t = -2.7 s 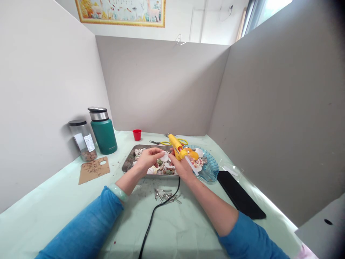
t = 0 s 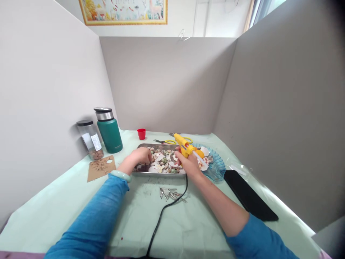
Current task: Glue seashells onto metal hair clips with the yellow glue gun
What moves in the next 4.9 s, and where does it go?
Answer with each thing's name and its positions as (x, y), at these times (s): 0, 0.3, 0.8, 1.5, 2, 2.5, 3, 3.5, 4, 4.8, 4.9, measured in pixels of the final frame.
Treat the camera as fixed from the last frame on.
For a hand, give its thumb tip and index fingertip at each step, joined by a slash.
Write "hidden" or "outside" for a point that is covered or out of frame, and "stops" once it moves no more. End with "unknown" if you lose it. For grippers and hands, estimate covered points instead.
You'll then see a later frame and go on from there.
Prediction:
left hand: (147, 164)/(150, 162) (150, 156)/(150, 156) (154, 147)/(153, 147) (145, 151)/(146, 150) (150, 148)/(151, 148) (150, 153)/(151, 151) (158, 155)/(159, 155) (167, 163)/(168, 161) (160, 156)/(162, 154) (155, 155)/(161, 152) (152, 157)/(155, 158)

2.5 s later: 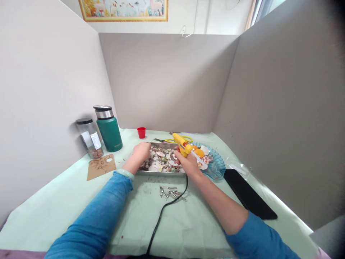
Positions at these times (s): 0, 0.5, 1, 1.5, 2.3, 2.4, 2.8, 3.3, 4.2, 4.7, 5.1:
small green seashell hair clip: hidden hidden hidden hidden hidden hidden hidden hidden (156, 150) (171, 152) (173, 153)
left hand: (149, 152)/(151, 150) (158, 154)/(159, 153) (167, 162)/(168, 160) (160, 155)/(162, 153) (155, 154)/(160, 151) (152, 156)/(155, 156) (146, 159)/(150, 158) (145, 158)/(148, 159) (154, 153)/(155, 155) (171, 154)/(170, 154) (174, 153)/(173, 150)

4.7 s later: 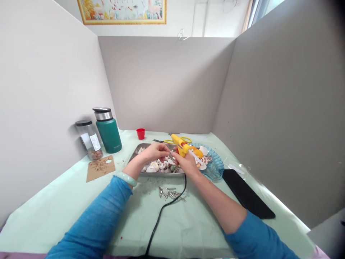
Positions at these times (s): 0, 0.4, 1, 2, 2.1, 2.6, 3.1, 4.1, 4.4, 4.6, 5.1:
yellow glue gun: (181, 145) (182, 145) (182, 145) (183, 145) (183, 145) (182, 145) (175, 149) (172, 151) stops
small green seashell hair clip: (170, 153) (172, 153) (171, 154) (173, 153) (173, 153) (170, 152) (158, 142) (155, 143) stops
left hand: (170, 154)/(169, 155) (173, 154)/(172, 151) (170, 152)/(170, 151) (174, 156)/(173, 154) (174, 154)/(173, 154) (170, 154)/(170, 151) (160, 144)/(157, 143) (157, 142)/(154, 140) (156, 141)/(156, 138) (157, 142)/(158, 138) (156, 141)/(155, 138)
right hand: (172, 153)/(174, 149) (173, 153)/(175, 148) (173, 151)/(175, 148) (174, 151)/(176, 148) (174, 152)/(176, 148) (174, 151)/(175, 148) (169, 157)/(168, 155) (166, 159)/(166, 158) stops

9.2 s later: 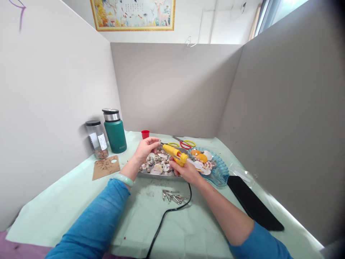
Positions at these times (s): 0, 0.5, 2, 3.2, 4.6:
yellow glue gun: (176, 155) (177, 154) (177, 154) (177, 154) (190, 149)
small green seashell hair clip: (160, 144) (161, 145) (160, 144) (161, 145) (177, 152)
left hand: (162, 143)/(159, 141) (163, 144)/(160, 142) (162, 144)/(160, 141) (162, 144)/(161, 142) (170, 148)/(172, 148)
right hand: (170, 162)/(170, 162) (170, 162)/(170, 161) (171, 161)/(170, 161) (171, 162)/(170, 161) (180, 150)/(182, 152)

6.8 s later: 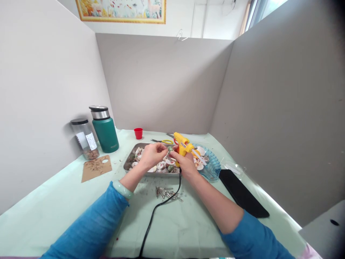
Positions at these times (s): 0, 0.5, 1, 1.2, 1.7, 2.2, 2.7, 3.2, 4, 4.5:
left hand: (165, 152)/(165, 153) (165, 152)/(166, 154) (165, 154)/(166, 155) (165, 154)/(166, 155) (168, 153)/(168, 153) (170, 148)/(170, 147) (171, 150)/(169, 149) (170, 150)/(168, 151) (172, 153)/(170, 147) (170, 152)/(170, 149)

